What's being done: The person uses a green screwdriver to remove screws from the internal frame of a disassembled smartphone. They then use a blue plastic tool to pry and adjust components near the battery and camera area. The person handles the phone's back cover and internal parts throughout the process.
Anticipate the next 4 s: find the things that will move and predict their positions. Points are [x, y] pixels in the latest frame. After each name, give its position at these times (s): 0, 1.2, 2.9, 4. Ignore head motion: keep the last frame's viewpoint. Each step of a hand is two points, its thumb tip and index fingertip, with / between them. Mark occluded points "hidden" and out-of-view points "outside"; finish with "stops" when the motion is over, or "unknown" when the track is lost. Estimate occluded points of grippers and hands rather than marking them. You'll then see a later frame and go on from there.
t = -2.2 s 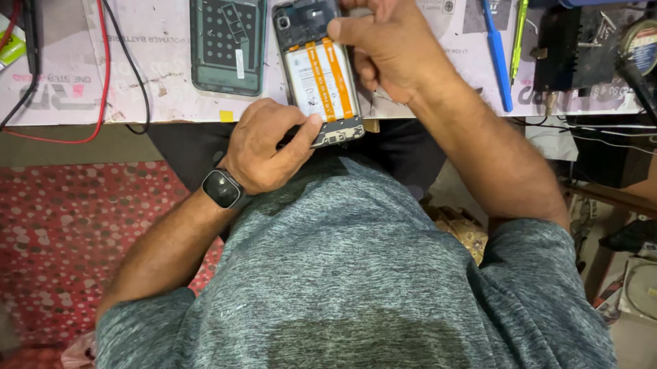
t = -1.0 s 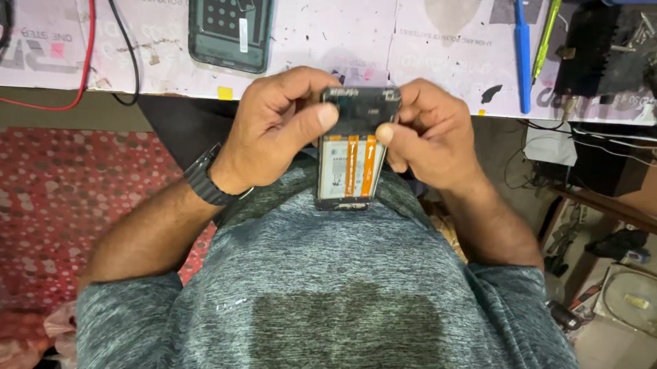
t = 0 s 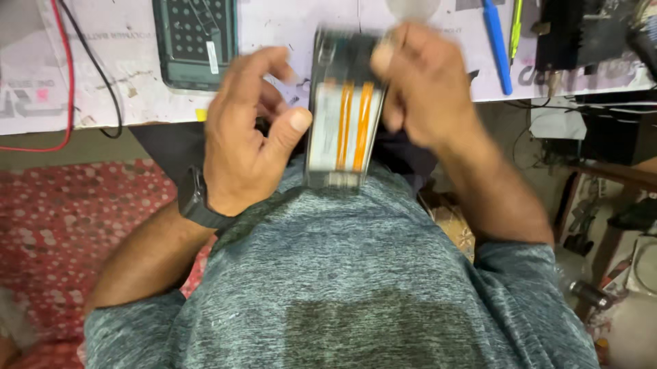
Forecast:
opened smartphone with exposed battery: [345, 111] [332, 38] [328, 82] [328, 82]
green precision screwdriver: [516, 26] [516, 26] outside outside
left hand: [303, 119]/[280, 63] [347, 131]/[326, 83] unknown
right hand: [377, 53]/[379, 67] outside [208, 25]/outside outside

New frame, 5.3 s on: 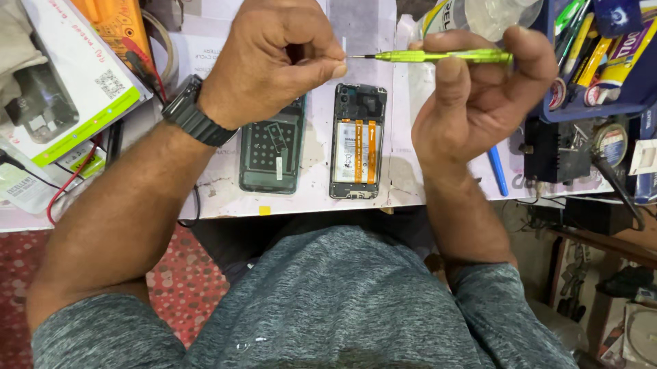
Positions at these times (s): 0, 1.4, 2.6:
green precision screwdriver: [433, 56] [422, 85] [410, 85]
right hand: [451, 65]/[512, 39] [429, 90]/[477, 67] [409, 91]/[440, 68]

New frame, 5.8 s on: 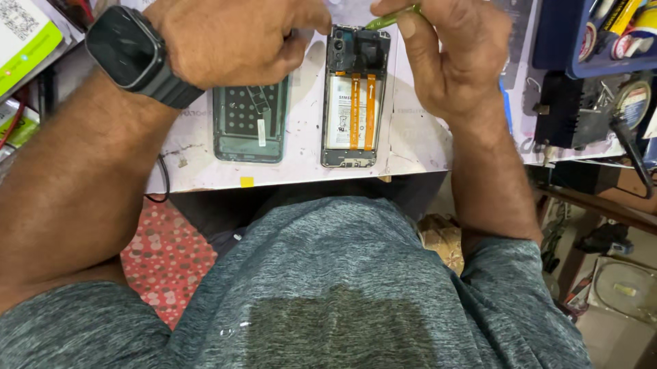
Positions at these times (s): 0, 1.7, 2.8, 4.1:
green precision screwdriver: [388, 19] [384, 15] [384, 21] outside
left hand: [298, 43]/[319, 25] [299, 48]/[323, 27] [303, 48]/[334, 31] unknown
right hand: [390, 7]/outside [393, 1]/outside [383, 20]/outside [389, 4]/outside

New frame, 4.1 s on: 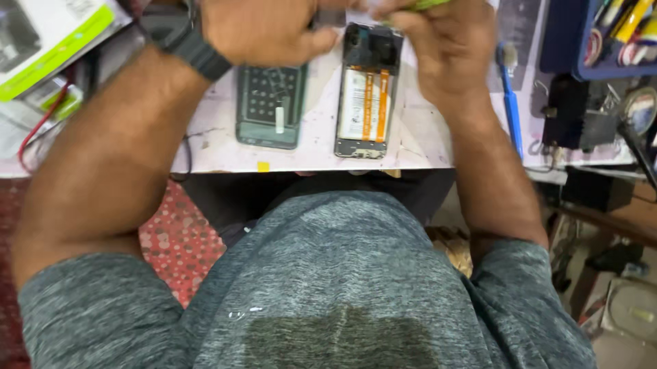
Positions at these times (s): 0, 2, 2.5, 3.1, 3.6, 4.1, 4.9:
green precision screwdriver: [421, 5] [290, 57] [280, 55] [393, 18] [413, 6] [417, 2] [455, 15]
right hand: [400, 12]/outside [301, 58]/[303, 15] [292, 54]/[300, 19] [402, 21]/outside [420, 7]/outside [423, 3]/outside [464, 16]/outside

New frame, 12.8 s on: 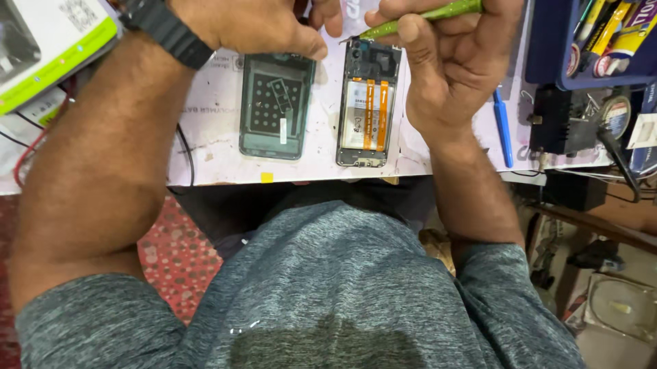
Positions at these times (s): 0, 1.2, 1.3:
left hand: [325, 56]/[332, 30] [336, 44]/[327, 38] [335, 45]/[327, 40]
right hand: [405, 25]/outside [405, 3]/outside [406, 9]/outside

